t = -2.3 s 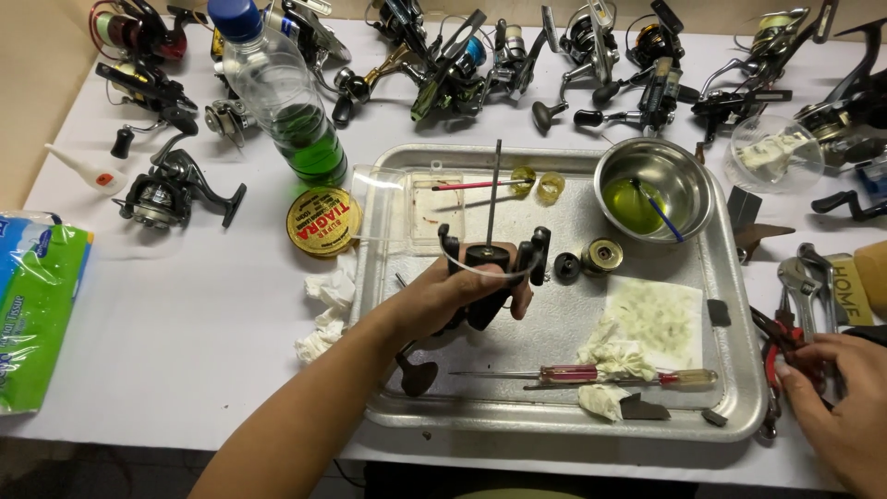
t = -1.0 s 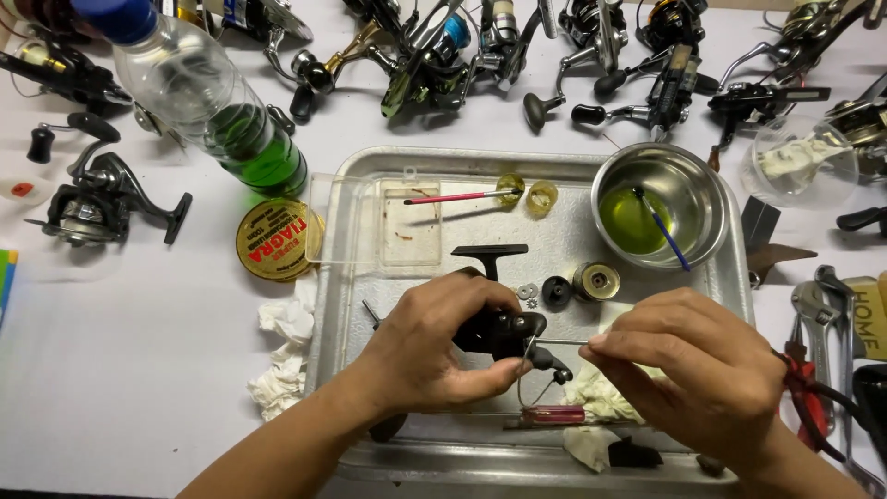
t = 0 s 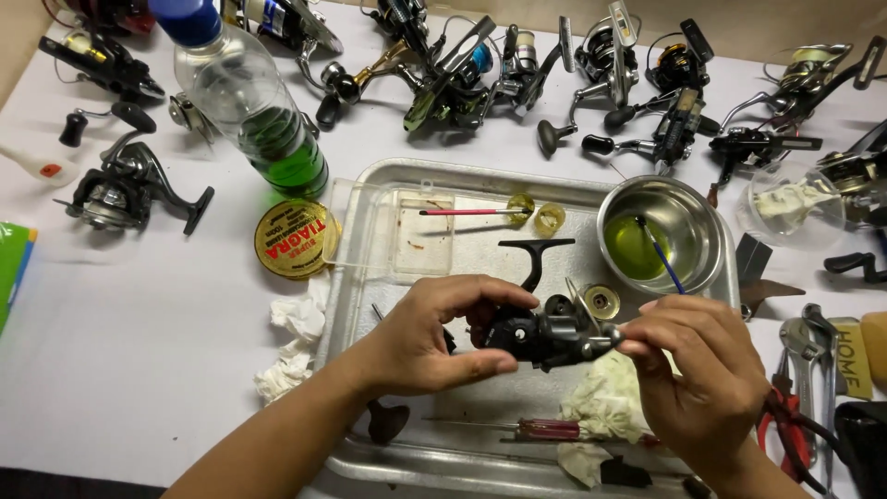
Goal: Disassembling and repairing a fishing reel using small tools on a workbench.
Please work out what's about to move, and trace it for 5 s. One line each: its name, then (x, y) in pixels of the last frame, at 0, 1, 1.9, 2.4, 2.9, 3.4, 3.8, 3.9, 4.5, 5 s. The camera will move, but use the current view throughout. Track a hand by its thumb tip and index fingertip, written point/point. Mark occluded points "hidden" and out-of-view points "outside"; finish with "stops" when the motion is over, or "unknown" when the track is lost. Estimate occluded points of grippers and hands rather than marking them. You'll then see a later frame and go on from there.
black spinning reel with exposed shaft: (527, 334) (522, 317) (505, 332) (495, 331) (482, 320) (507, 319) (480, 322) (477, 325) (481, 336) (497, 370)
silver offset ring wrench: (829, 402) (829, 402) (829, 402) (829, 402) (829, 402) (878, 339) (847, 384) (836, 399) (687, 445) (650, 402)
left hand: (515, 365)/(534, 305) (527, 349)/(525, 302) (528, 364)/(523, 311) (501, 329)/(503, 295) (474, 322)/(481, 295) (506, 318)/(527, 283) (480, 293)/(499, 279) (481, 291)/(500, 282) (490, 304)/(508, 294) (512, 344)/(531, 334)
right hand: (623, 336)/(628, 331) (592, 342)/(591, 338) (586, 350)/(585, 340) (763, 332)/(729, 298) outside/(872, 351) (851, 334)/(853, 349) unknown

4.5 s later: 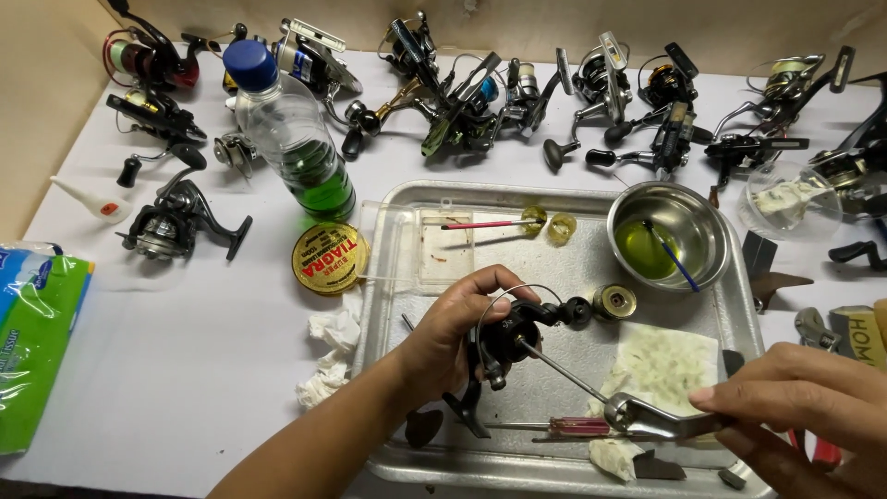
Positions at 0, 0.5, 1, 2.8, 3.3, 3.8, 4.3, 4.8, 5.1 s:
black spinning reel with exposed shaft: (504, 340) (521, 370) (516, 370) (507, 342) (509, 332) (510, 326) (510, 330) stops
silver offset ring wrench: (707, 421) (666, 385) (657, 367) (799, 332) stops
silver offset ring wrench: (788, 458) (788, 458) (788, 458) (788, 458) (842, 421) outside (755, 392) (694, 385) (686, 395)
left hand: (511, 308)/(527, 300) (534, 344)/(551, 335) (540, 336)/(547, 336) (523, 310)/(526, 301) (528, 296)/(531, 291) (535, 305)/(528, 288) (530, 301)/(528, 290) stops
right hand: (714, 428)/(694, 387) (634, 410)/(634, 390) (615, 395)/(614, 373) (746, 314)/(737, 292) unknown

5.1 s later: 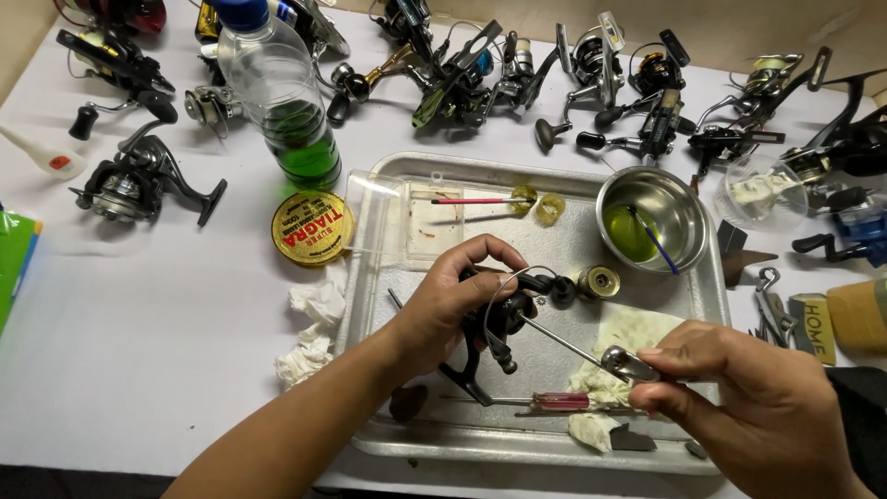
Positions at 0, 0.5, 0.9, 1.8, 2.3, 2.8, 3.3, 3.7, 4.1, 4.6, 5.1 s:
black spinning reel with exposed shaft: (496, 316) (492, 294) (497, 282) (503, 290) (502, 292) (504, 295) (504, 295) (504, 298) (518, 318) stops
silver offset ring wrench: (679, 374) (694, 378) (738, 374) (721, 363) stops
blue-handled small paintbrush: (653, 240) (653, 240) (653, 240) (653, 240) (647, 239) (698, 204) (698, 212) (724, 208) (693, 276) (617, 295) (623, 293)
left hand: (513, 283)/(518, 268) (503, 258)/(506, 254) (514, 272)/(511, 239) (516, 280)/(515, 253) (518, 284)/(515, 259) (519, 285)/(516, 260) (520, 285)/(518, 263) (522, 286)/(520, 262) (534, 313)/(537, 286) stops
right hand: (638, 401)/(647, 363) (655, 398)/(662, 367) (644, 381)/(664, 382) (693, 313)/(690, 311) (655, 245)/(637, 234) (685, 209)/(691, 203) (694, 223)/(689, 211) (719, 216)/(716, 210) (670, 297)/(681, 280) (591, 314)/(602, 300) (592, 311)/(606, 303)

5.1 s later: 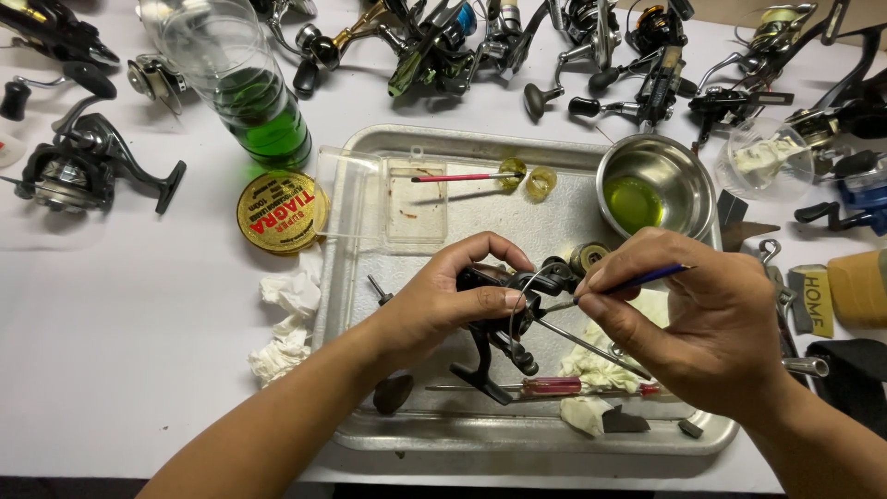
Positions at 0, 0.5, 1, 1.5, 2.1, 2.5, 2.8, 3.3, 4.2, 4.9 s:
black spinning reel with exposed shaft: (502, 313) (503, 313) (501, 311) (502, 309) (509, 286) (512, 288) (519, 295) (522, 308) (523, 329) (527, 355)
blue-handled small paintbrush: (617, 287) (611, 278) (612, 313) (664, 302) (731, 196) (709, 197) (720, 189) (736, 291) (637, 331) (645, 345)
left hand: (521, 300)/(526, 274) (523, 300)/(527, 275) (524, 293)/(525, 274) (520, 289)/(523, 271) (507, 267)/(525, 248) (515, 292)/(514, 252) (528, 318)/(526, 280) (519, 327)/(520, 286) (521, 363)/(533, 311) (524, 393)/(541, 334)
right hand: (583, 300)/(598, 291) (576, 288)/(595, 280) (560, 308)/(581, 310) (617, 302)/(646, 289) (707, 197)/(710, 190) (692, 205)/(699, 194) (716, 192)/(713, 185) (711, 297)/(728, 287) (621, 343)/(632, 332) (623, 356)/(638, 345)

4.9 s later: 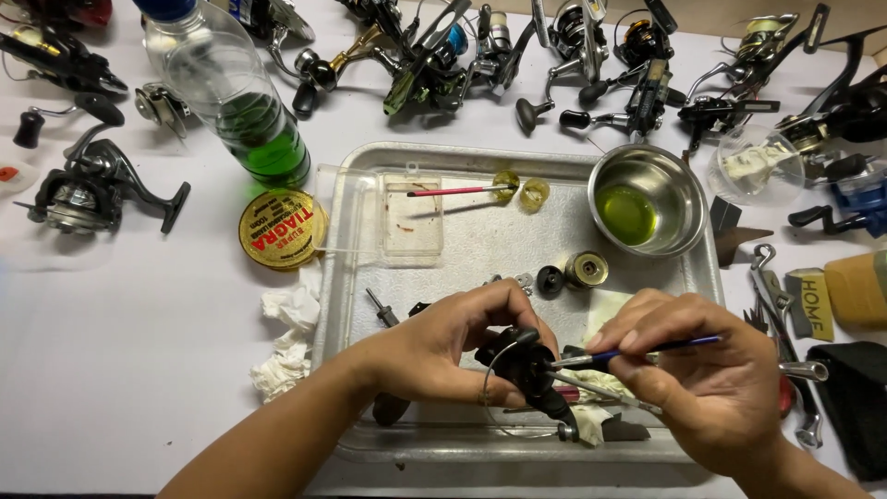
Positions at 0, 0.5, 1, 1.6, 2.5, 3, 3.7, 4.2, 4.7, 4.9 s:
black spinning reel with exposed shaft: (521, 363) (521, 366) (520, 357) (513, 336) (514, 323) (509, 305) (499, 297) (489, 310) (480, 321) (470, 315)
silver offset ring wrench: (790, 369) (790, 369) (790, 369) (790, 369) (790, 369) (790, 369) (721, 372) (809, 354) (667, 335) (669, 334)
blue-handled small paintbrush: (632, 351) (631, 354) (639, 348) (614, 371) (856, 209) (689, 187) (648, 200) stops
left hand: (519, 401)/(535, 342) (520, 401)/(535, 345) (521, 390)/(530, 334) (526, 375)/(511, 319) (524, 351)/(520, 298) (511, 325)/(515, 266) (497, 286)/(495, 265) (495, 275)/(496, 276) (491, 273)/(497, 280) (484, 267)/(489, 276)
right hand: (615, 362)/(629, 351) (616, 364)/(624, 354) (627, 362)/(638, 348) (603, 371)/(608, 372) (834, 201)/(865, 204) (735, 184)/(781, 141) (680, 367)/(673, 367) (762, 357)/(728, 342) (635, 339)/(619, 328) (654, 346)/(636, 337)

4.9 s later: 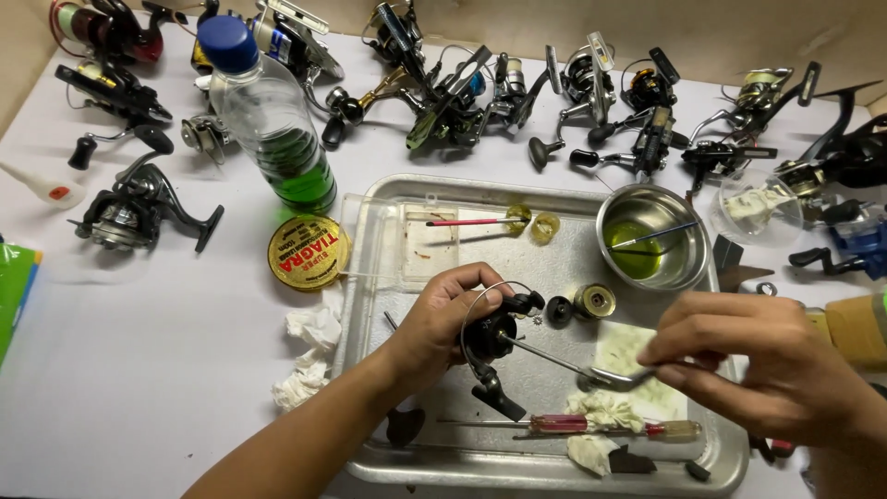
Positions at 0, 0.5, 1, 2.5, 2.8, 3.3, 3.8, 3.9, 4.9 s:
black spinning reel with exposed shaft: (488, 340) (494, 339) (501, 351) (499, 344) (498, 343) (497, 344) (497, 344) (497, 344) (498, 365)
silver offset ring wrench: (679, 363) (693, 358) (608, 306) (600, 315) (598, 315) (600, 316) (601, 317) (601, 317) (607, 328)
left hand: (503, 295)/(506, 303) (507, 299)/(507, 309) (515, 310)/(514, 320) (506, 292)/(513, 310) (502, 294)/(507, 308) (501, 294)/(507, 308) (498, 294)/(503, 307) (499, 297)/(505, 307) (524, 311)/(530, 357)
right hand: (663, 376)/(645, 367) (703, 372)/(678, 359) (581, 350)/(576, 342) (568, 348)/(563, 336) (568, 350)/(564, 339) (568, 350)/(565, 341) (566, 352)/(565, 344) (565, 352)/(565, 344) (558, 373)/(564, 356)

